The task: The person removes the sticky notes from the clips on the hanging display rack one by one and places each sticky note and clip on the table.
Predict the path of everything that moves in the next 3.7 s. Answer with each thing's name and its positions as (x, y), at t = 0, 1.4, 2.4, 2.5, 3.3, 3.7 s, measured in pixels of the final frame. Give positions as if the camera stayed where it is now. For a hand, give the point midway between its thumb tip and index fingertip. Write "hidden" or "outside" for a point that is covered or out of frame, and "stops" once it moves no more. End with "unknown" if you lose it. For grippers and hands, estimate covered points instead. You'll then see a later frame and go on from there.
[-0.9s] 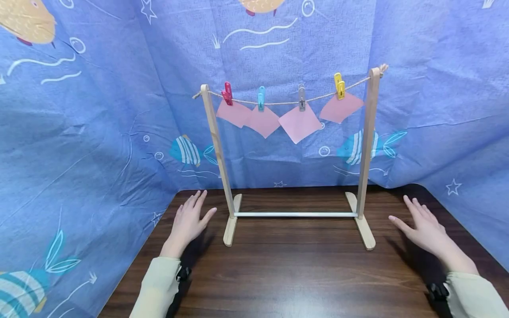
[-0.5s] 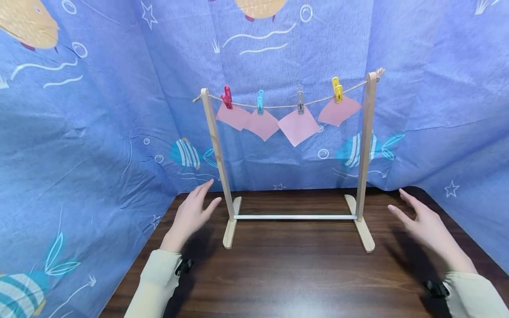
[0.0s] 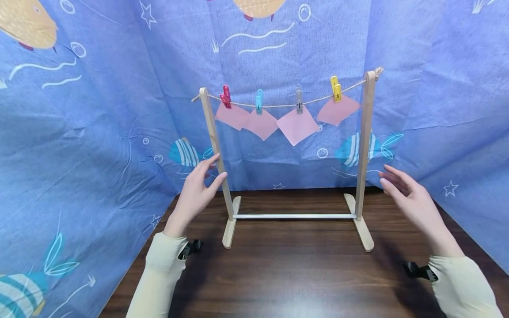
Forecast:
yellow clothespin: (336, 88) (336, 88) (329, 89) (329, 89) (333, 81) (324, 82)
pink sticky note: (338, 110) (338, 110) (340, 115) (341, 115) (347, 114) (358, 115)
left hand: (222, 164) (332, 83) (337, 79) (338, 80) (335, 69) (323, 69)
right hand: (386, 174) (343, 120) (352, 124) (354, 124) (359, 124) (369, 125)

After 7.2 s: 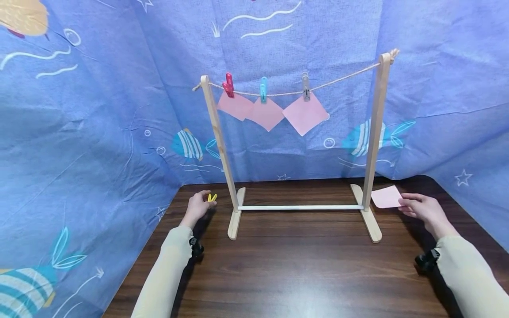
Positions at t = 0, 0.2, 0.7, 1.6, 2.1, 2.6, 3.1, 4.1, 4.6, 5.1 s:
yellow clothespin: (212, 199) (213, 201) (217, 205) stops
pink sticky note: (387, 197) (384, 202) (381, 205) stops
left hand: (211, 197) (213, 201) (217, 205) (218, 207) (215, 209) (213, 210) (208, 209) (184, 160) (193, 137) (225, 111)
right hand: (399, 200) (402, 205) (397, 207) (399, 211) (401, 211) (402, 209) (406, 203) (416, 158) (406, 140) (373, 129)

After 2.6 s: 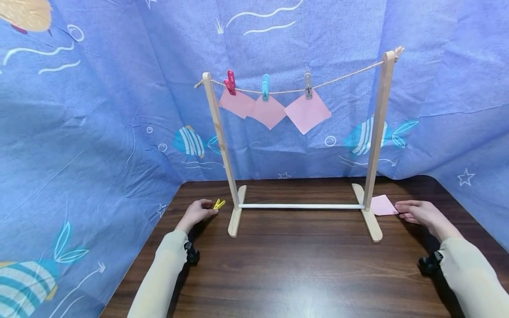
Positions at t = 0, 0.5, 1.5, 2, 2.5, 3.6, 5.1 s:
left hand: (214, 207) (209, 206) (186, 157) (195, 135) (227, 108) (308, 73) (313, 75)
right hand: (403, 208) (407, 202) (418, 157) (408, 139) (375, 128) (332, 117) (325, 120)

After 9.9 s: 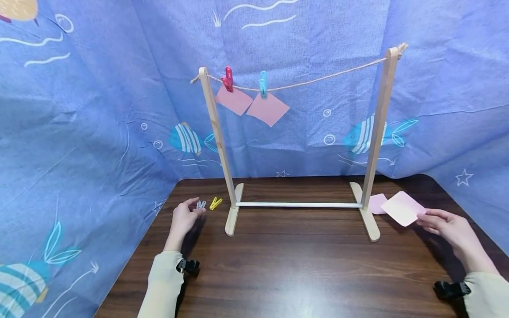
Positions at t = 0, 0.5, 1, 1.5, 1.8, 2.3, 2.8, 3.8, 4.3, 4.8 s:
gray clothespin: (200, 206) (207, 216) (210, 219) (210, 219) (209, 219) (207, 221) stops
pink sticky note: (403, 208) (396, 217) (399, 221) (395, 225) (394, 226) (393, 235) stops
left hand: (199, 205) (205, 216) (208, 219) (208, 220) (209, 219) (207, 219) (198, 207) (208, 144) (230, 111) (255, 82)
right hand: (422, 217) (414, 223) (415, 225) (409, 231) (409, 234) (417, 233) (410, 218) (374, 164) (339, 134) (318, 115)

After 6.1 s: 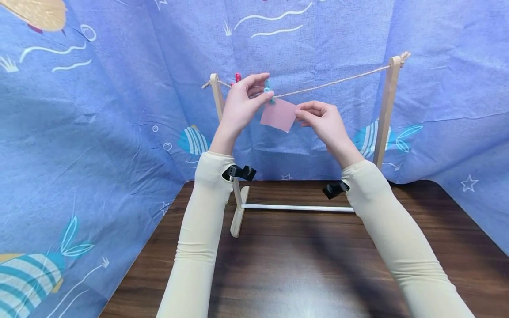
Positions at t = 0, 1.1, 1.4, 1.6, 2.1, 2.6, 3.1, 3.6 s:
light blue clothespin: (270, 93) (269, 93) (269, 88) (267, 85) (239, 76) (205, 89) (179, 107) (178, 131)
pink sticky note: (279, 115) (284, 116) (287, 118) (291, 120) (308, 122) (334, 115) (365, 109) (410, 105)
left hand: (272, 81) (268, 85) (266, 81) (263, 79) (234, 71) (197, 83) (174, 101) (176, 125)
right hand: (295, 109) (300, 105) (303, 106) (307, 108) (324, 108) (353, 101) (392, 97) (440, 100)

